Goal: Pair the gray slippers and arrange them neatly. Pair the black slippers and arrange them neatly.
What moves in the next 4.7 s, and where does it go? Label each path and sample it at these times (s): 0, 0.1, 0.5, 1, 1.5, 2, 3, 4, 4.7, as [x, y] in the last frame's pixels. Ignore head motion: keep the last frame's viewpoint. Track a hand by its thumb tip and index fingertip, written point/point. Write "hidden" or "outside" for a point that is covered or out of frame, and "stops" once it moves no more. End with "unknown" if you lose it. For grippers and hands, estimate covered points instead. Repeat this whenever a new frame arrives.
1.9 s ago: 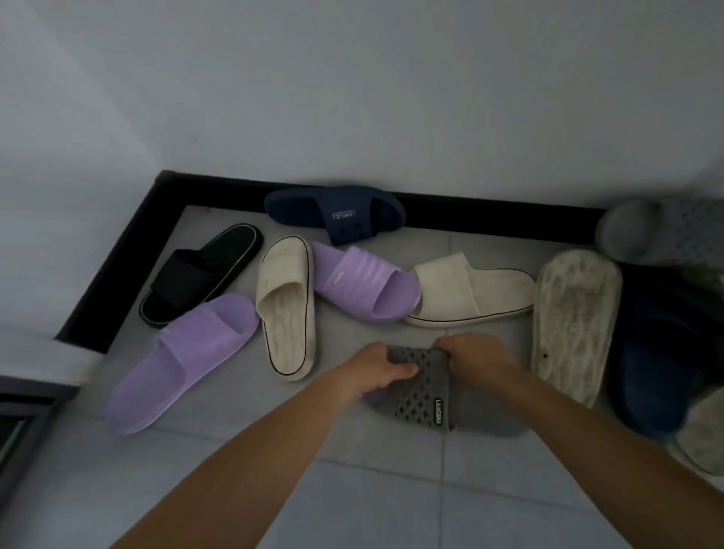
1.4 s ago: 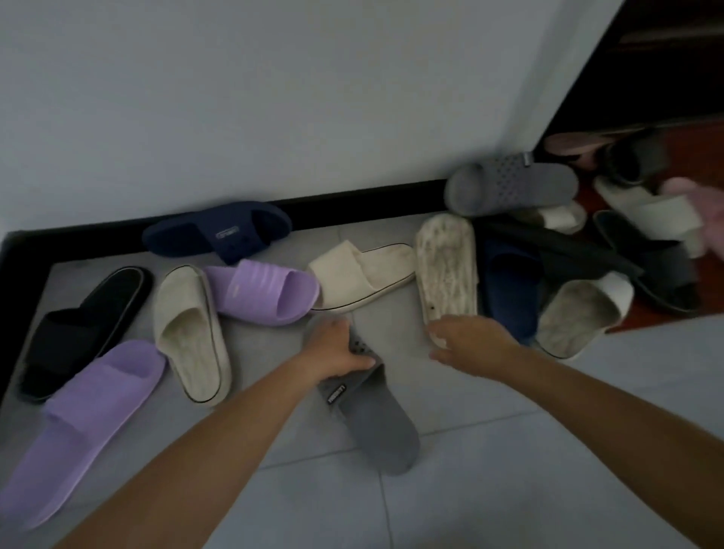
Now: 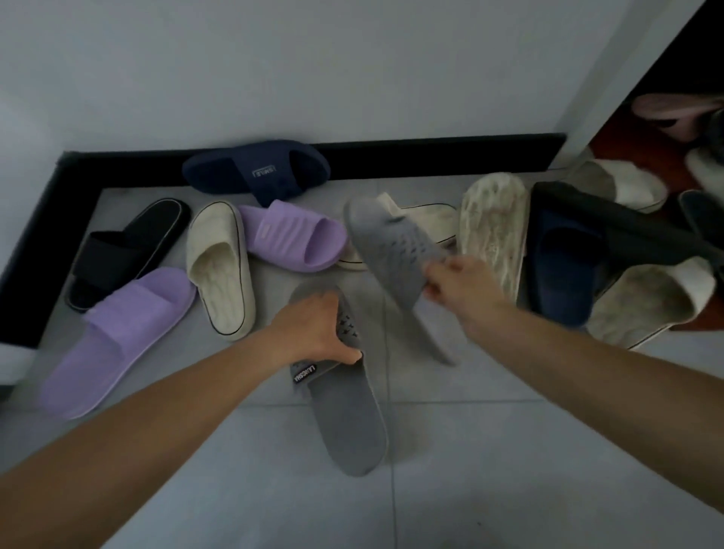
gray perforated slipper: [339, 383] [331, 388] [329, 411] [335, 409] [559, 459] outside outside stops
gray perforated slipper: [402, 272] [384, 324] [389, 365] [384, 364] [608, 377] outside outside stops
black slipper with white trim: [633, 230] [633, 230] [633, 230] [633, 230] [633, 230] [633, 230] [633, 230] [673, 220] [669, 279]
black slipper with white trim: [704, 215] [704, 215] [704, 215] [704, 215] [704, 215] [704, 215] [704, 215] [704, 215] outside
left hand: [361, 355]/[336, 310] [352, 365]/[332, 314] [356, 367]/[336, 323] [352, 340]/[339, 323] [506, 384]/[516, 366] outside [632, 318]/[621, 289] [626, 242]/[672, 182] [666, 250]/[657, 252]
right hand: [421, 267]/[427, 279] [394, 313]/[408, 330] [363, 385]/[364, 386] [355, 382]/[365, 397] [600, 422]/[609, 438] outside [714, 362]/[714, 343] [708, 249]/outside outside

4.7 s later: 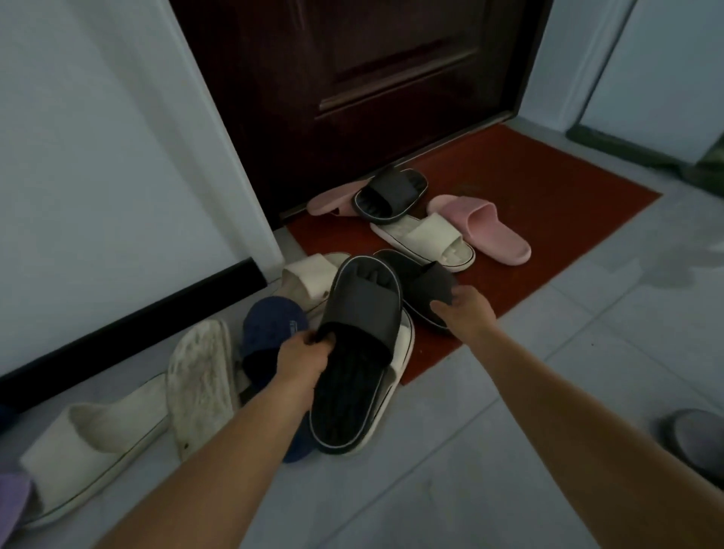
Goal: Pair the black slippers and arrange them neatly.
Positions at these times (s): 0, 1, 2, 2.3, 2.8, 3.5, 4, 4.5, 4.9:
black slipper with white trim: [355, 353] outside [409, 534] outside [415, 442] stops
black slipper with white trim: [421, 288] [427, 353] outside outside [531, 500] stops
black slipper with white trim: [390, 194] [390, 194] [390, 194] [390, 194] [390, 194] [390, 194] [388, 196] [403, 178] [450, 264]
left hand: [333, 334]/[334, 336] [454, 548]/[447, 533] [390, 517]/[386, 480] [409, 540]/[392, 508] outside/[435, 457] [370, 262]/[365, 218] [365, 223]/[358, 221] [381, 173]/[375, 166] [441, 161]/[443, 176]
right hand: [430, 301]/[450, 290] [478, 328]/[477, 335] [492, 490]/[499, 501] [500, 498]/[504, 508] [445, 427]/[449, 418] [394, 271]/[398, 265] [393, 226]/[401, 221] [418, 259]/[426, 252] [523, 255]/[555, 228]

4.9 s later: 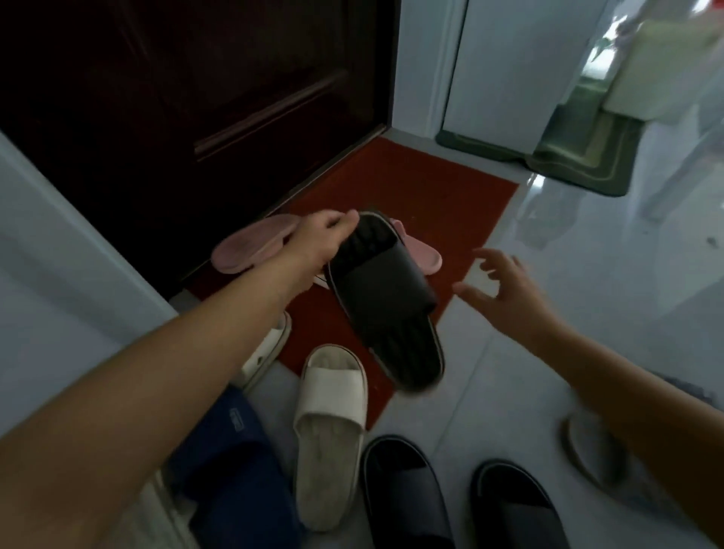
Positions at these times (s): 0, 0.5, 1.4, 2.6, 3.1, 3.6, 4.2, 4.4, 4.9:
black slipper with white trim: [518, 509] outside outside outside [537, 395] [476, 318] [468, 318] [470, 318] [472, 326]
black slipper with white trim: [385, 300] outside outside outside [492, 471] [462, 390] [511, 373] [516, 368] [520, 364]
left hand: [355, 208]/[360, 222] [482, 422]/[474, 442] [484, 453]/[478, 469] [546, 491]/[525, 498] [484, 366]/[479, 377] [441, 336]/[431, 325] [468, 359]/[452, 358] [477, 372]/[455, 355] [437, 420]/[437, 415]
right hand: [452, 284]/[469, 250] [526, 489]/[517, 461] [545, 541]/[524, 505] outside/[549, 461] [511, 422]/[511, 415] [466, 342]/[470, 336] [475, 319]/[484, 326] [493, 320]/[497, 315] [423, 477]/[424, 443]

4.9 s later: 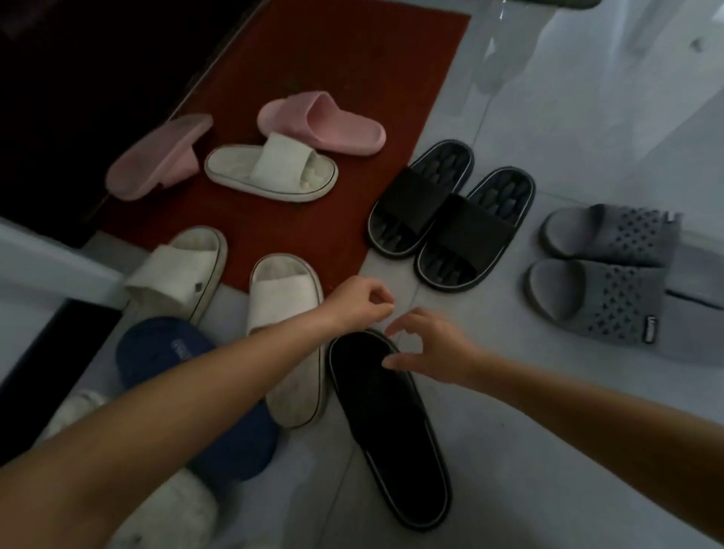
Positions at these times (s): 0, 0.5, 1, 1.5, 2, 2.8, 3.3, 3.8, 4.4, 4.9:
black slipper with white trim: [389, 428] [387, 422] outside outside outside outside outside outside outside outside
left hand: [394, 305]/[394, 300] [354, 345]/[352, 332] outside/[36, 541] outside outside outside outside outside outside outside
right hand: [383, 361]/[383, 329] [372, 403]/[345, 336] outside/[52, 541] outside outside outside outside outside outside/[323, 536] outside

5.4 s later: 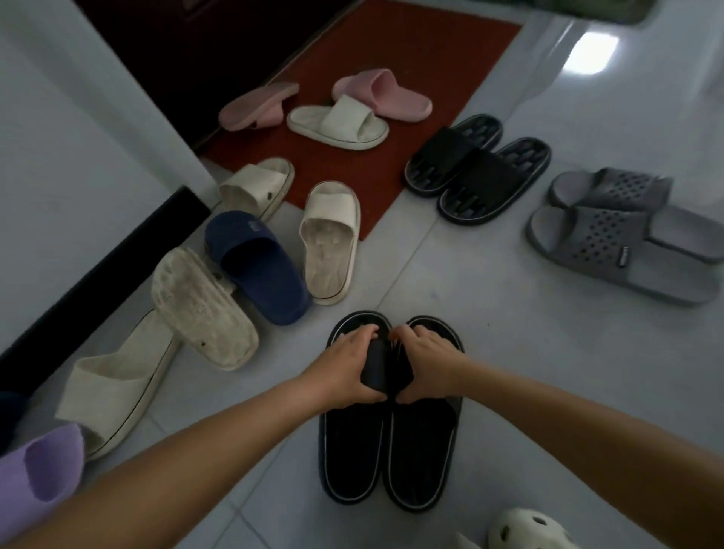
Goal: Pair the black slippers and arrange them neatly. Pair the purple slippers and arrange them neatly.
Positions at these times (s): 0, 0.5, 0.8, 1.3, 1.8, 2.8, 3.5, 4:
black slipper with white trim: [424, 413] [497, 369] [490, 374] [614, 361] [713, 390] hidden hidden hidden
black slipper with white trim: [355, 408] [423, 356] [415, 355] [533, 378] [623, 369] hidden hidden hidden
purple slipper: [36, 478] [36, 478] [36, 478] [36, 478] [36, 478] [36, 478] [30, 481] [42, 405]
left hand: [388, 397]/[379, 323] [419, 340]/[410, 321] [422, 378]/[428, 348] [484, 366]/[496, 348] [489, 334]/[494, 316] [106, 486]/[89, 467] [19, 510]/outside outside
right hand: [395, 400]/[391, 334] [442, 381]/[445, 379] [433, 372]/[456, 376] [563, 363]/[578, 370] [570, 357]/[596, 370] [180, 396]/[150, 373] [76, 450]/[104, 433] [57, 332]/[85, 350]

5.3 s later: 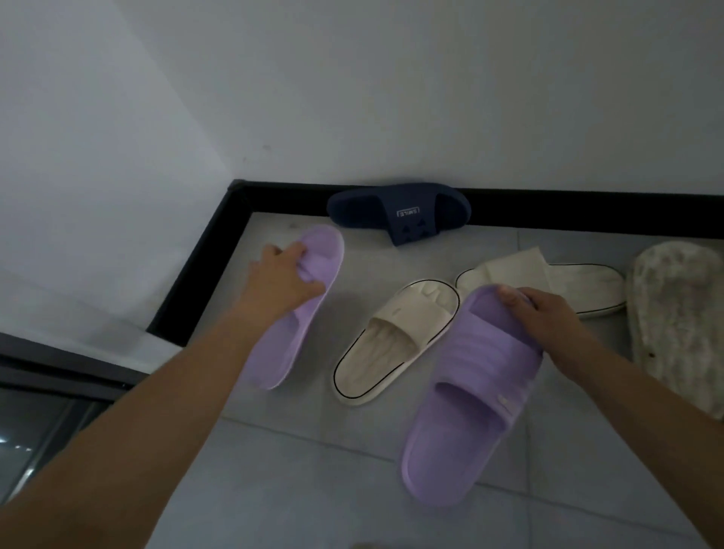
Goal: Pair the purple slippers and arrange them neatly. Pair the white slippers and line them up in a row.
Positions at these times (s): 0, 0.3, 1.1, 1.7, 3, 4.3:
purple slipper: [473, 394] [526, 413] outside outside outside hidden
purple slipper: [294, 306] [438, 342] [506, 475] outside outside hidden
white slipper with black trim: [396, 341] [396, 341] [396, 341] [396, 341] [396, 341] [381, 351]
white slipper with black trim: [541, 285] [541, 285] [541, 285] [541, 285] [541, 285] [538, 315]
left hand: [320, 287]/[307, 250] [483, 321]/[468, 270] [557, 458]/[531, 405] [685, 481]/[682, 472] outside [409, 337]/[388, 288]
right hand: [498, 288]/[494, 301] [541, 299]/[545, 322] [608, 425]/[614, 412] [689, 513]/outside outside [554, 299]/[557, 310]

